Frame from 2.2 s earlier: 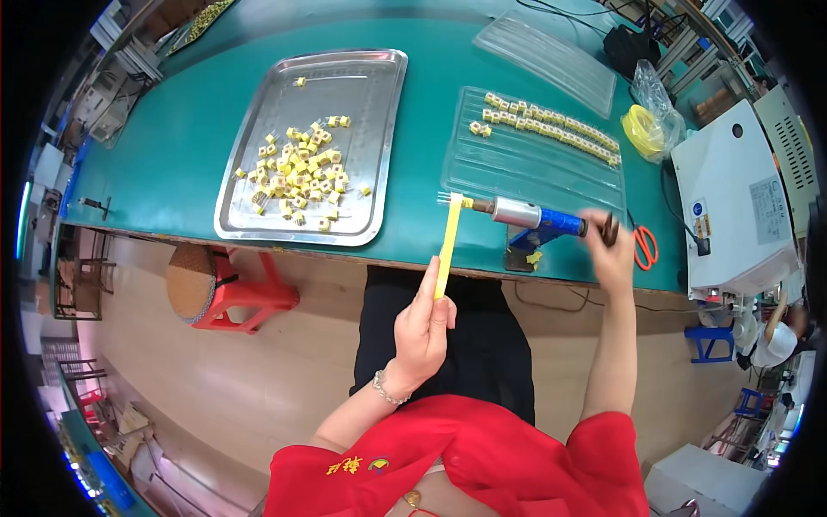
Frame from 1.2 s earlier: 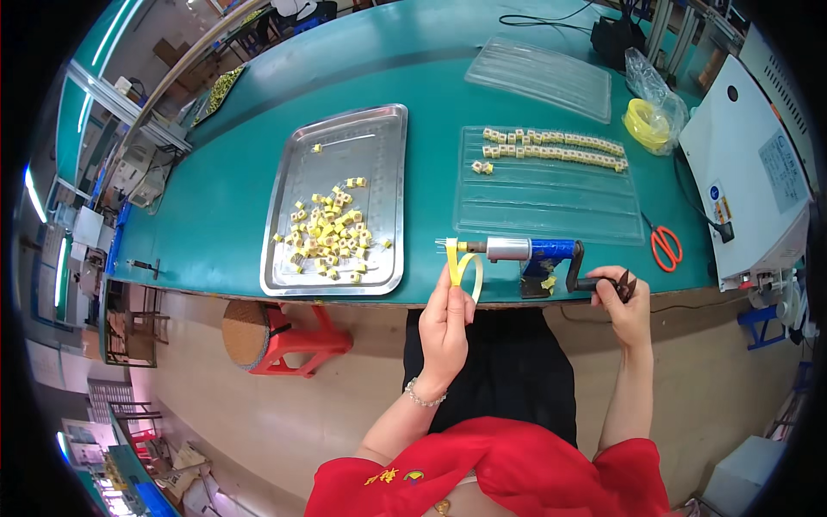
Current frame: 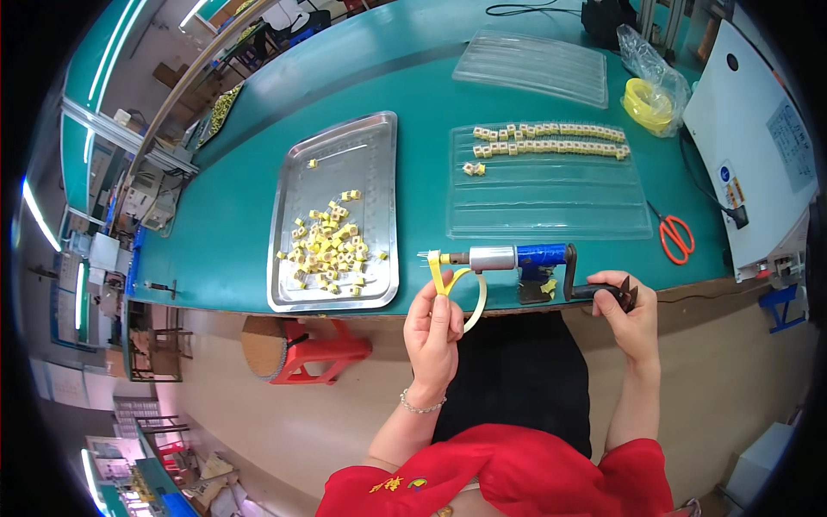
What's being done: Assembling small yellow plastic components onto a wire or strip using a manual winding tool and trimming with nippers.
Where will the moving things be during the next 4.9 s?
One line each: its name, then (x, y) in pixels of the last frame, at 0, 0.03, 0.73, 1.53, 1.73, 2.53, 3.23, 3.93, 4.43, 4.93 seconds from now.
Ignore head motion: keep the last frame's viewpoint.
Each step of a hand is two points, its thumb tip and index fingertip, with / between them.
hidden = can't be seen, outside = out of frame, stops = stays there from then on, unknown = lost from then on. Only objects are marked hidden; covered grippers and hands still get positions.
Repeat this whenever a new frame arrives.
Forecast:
yellow tape roll: (463, 300) (463, 299) (458, 297) (461, 303) (427, 311) (415, 259) (297, 292) (467, 356) (480, 349) (479, 353)
black thread nippers: (627, 295) (626, 294) (533, 274) (467, 259) (470, 262) (606, 332) (644, 310) hidden hidden (518, 380)
black winder crank handle: (588, 291) (587, 291) hidden hidden hidden (588, 267) stops
small yellow pinned bobbin: (479, 169) (479, 169) (479, 169) (479, 169) (479, 169) (479, 169) (479, 169) (485, 168) (491, 223) (495, 290)
left hand: (441, 297)/(446, 271) (441, 298)/(446, 271) (438, 294)/(460, 285) (447, 299)/(472, 294) (443, 312)/(446, 294) (432, 259)/(411, 233) (313, 287)/(295, 269) (474, 368)/(477, 343) (494, 370)/(494, 335) (495, 367)/(493, 343)
right hand: (595, 292)/(592, 281) (595, 292)/(592, 281) (565, 277)/(536, 239) (494, 270)/(473, 234) (502, 269)/(476, 232) (595, 299)/(590, 282) (619, 283)/(614, 271) (495, 172)/(495, 159) (555, 340)/(553, 324) (503, 372)/(493, 356)

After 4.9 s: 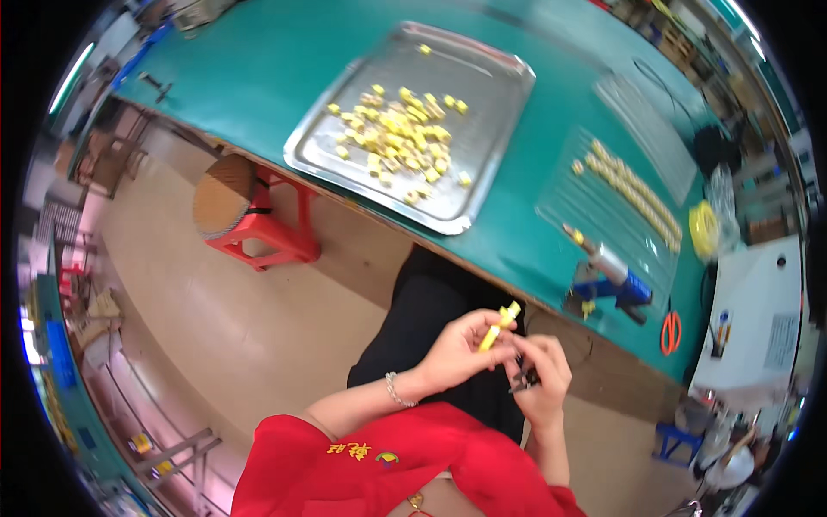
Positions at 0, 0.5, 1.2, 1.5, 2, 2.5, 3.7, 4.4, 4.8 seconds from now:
black thread nippers: (525, 374) (538, 366) (541, 364) (542, 363) (546, 354) (543, 353) (541, 349) (542, 354) (544, 356)
small yellow pinned bobbin: (550, 280) (520, 347) (516, 345) (516, 347) (511, 350) stops
right hand: (508, 359)/(516, 341) (509, 362)/(522, 343) (505, 361)/(517, 343) (507, 360)/(517, 343) (516, 360)/(510, 352) stops

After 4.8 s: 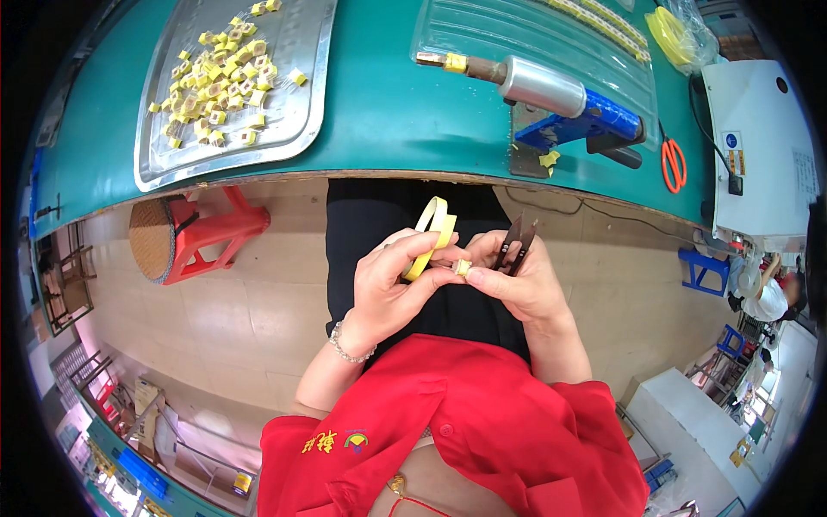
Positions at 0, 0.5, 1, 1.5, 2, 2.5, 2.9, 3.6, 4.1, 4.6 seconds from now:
left hand: (450, 271)/(443, 237) (459, 276)/(452, 241) (465, 282)/(441, 236) (455, 278)/(438, 234) (450, 274)/(436, 232) (451, 278)/(445, 243) (453, 275)/(442, 241) (462, 282)/(450, 248) (448, 272)/(439, 232) (456, 275)/(448, 240)
right hand: (471, 274)/(466, 262) (470, 277)/(467, 268) (472, 263)/(465, 247) (480, 260)/(466, 248) (478, 265)/(462, 259) (474, 271)/(468, 270) (472, 261)/(465, 261) (474, 267)/(462, 263) (472, 281)/(461, 257) (468, 283)/(460, 255)

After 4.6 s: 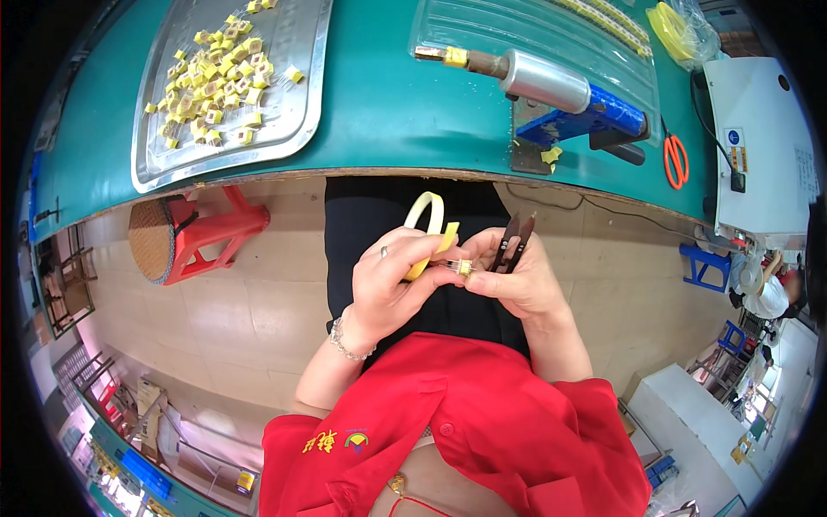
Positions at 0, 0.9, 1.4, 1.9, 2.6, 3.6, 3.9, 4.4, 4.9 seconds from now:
yellow tape roll: (424, 233) (424, 237) (369, 165) (346, 51) (319, 109) (437, 214) (437, 198) (432, 189) (430, 181)
black thread nippers: (512, 244) (512, 250) (530, 230) (526, 231) (546, 241) (570, 269) (560, 9) outside outside
small yellow pinned bobbin: (464, 268) (466, 271) (407, 173) (395, 51) (433, 59) stops
left hand: (455, 272)/(447, 237) (460, 279)/(449, 244) (408, 189)/(372, 146) (388, 81)/(355, 36) (352, 141)/(336, 101) (453, 245)/(436, 166) (450, 229)/(440, 138) (438, 218)/(435, 141) (436, 204)/(431, 133)
right hand: (468, 280)/(460, 252) (470, 276)/(464, 260) (483, 243)/(473, 233) (484, 243)/(475, 237) (495, 250)/(491, 241) (504, 197)/(507, 198) (475, 27)/(488, 32) (455, 38)/(472, 42) (481, 38)/(492, 43)

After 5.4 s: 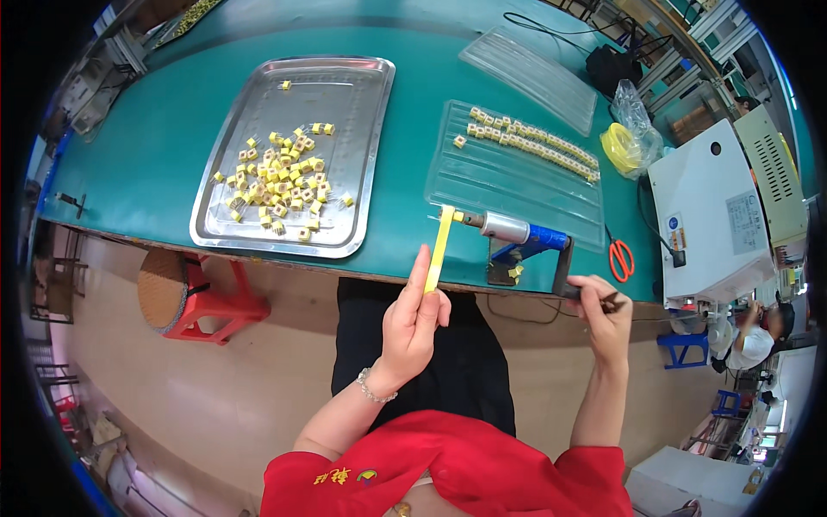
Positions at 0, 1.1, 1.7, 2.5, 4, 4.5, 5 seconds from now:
black thread nippers: (610, 304) (586, 271) (590, 290) (579, 233) (497, 183) (506, 185) (593, 288)
black winder crank handle: (575, 292) (574, 257) (565, 281) hidden hidden hidden (566, 274)
left hand: (434, 295)/(424, 248) (419, 281)/(424, 246) (427, 294)/(421, 249) (442, 238)/(416, 171) (448, 232)/(433, 179) (449, 239)/(426, 180) (434, 298)/(428, 253)
right hand: (581, 286)/(569, 282) (565, 265)/(568, 242) (563, 289)/(565, 271) (537, 227)/(537, 200) (471, 224)/(473, 218) (488, 215)/(485, 207) (570, 279)/(564, 268)

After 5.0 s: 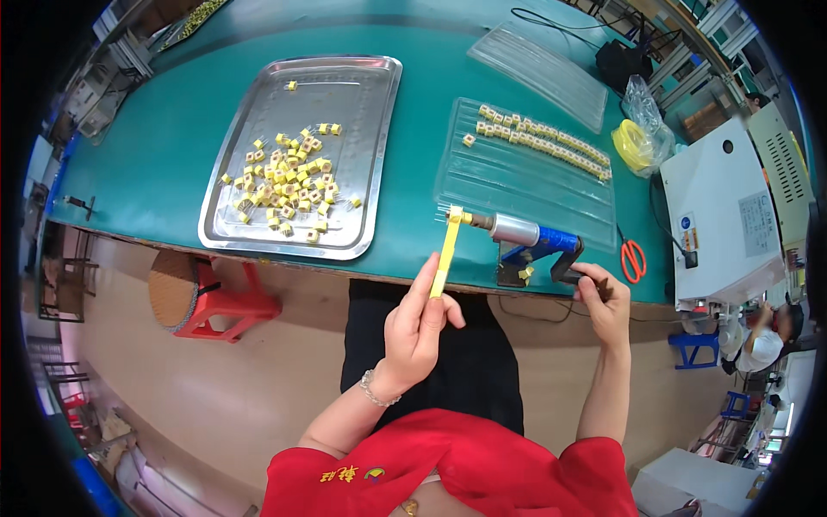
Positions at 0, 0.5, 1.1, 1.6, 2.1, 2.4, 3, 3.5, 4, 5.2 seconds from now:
yellow tape roll: (439, 277) (435, 279) (431, 273) (431, 266) (428, 269) (435, 291) (439, 324) (431, 294) (434, 277) (434, 293)
black thread nippers: (602, 291) (664, 267) (604, 240) (596, 295) (594, 265) (625, 218) (604, 288) (652, 223) (604, 286) (567, 269)
black winder crank handle: (575, 277) (629, 242) (579, 240) (567, 286) (571, 259) (586, 201) (569, 275) (609, 203) (568, 276) hidden
small yellow pinned bobbin: (455, 215) (447, 222) (437, 225) (430, 226) (428, 216) (430, 213) (433, 201) (441, 214) (434, 216) (462, 217)
left hand: (441, 301)/(435, 256) (438, 306)/(428, 261) (431, 295)/(421, 249) (437, 288)/(422, 243) (433, 293)/(421, 247) (432, 311)/(423, 266) (432, 345)/(428, 296) (429, 320)/(422, 275) (436, 301)/(428, 255) (444, 254)/(462, 250)
right hand: (579, 281)/(573, 269) (630, 242)/(629, 225) (584, 235)/(577, 232) (574, 273)/(567, 267) (569, 255)/(565, 245) (591, 212)/(593, 198) (570, 284)/(575, 269) (617, 208)/(613, 195) (575, 276)/(573, 264) (566, 270)/(573, 227)

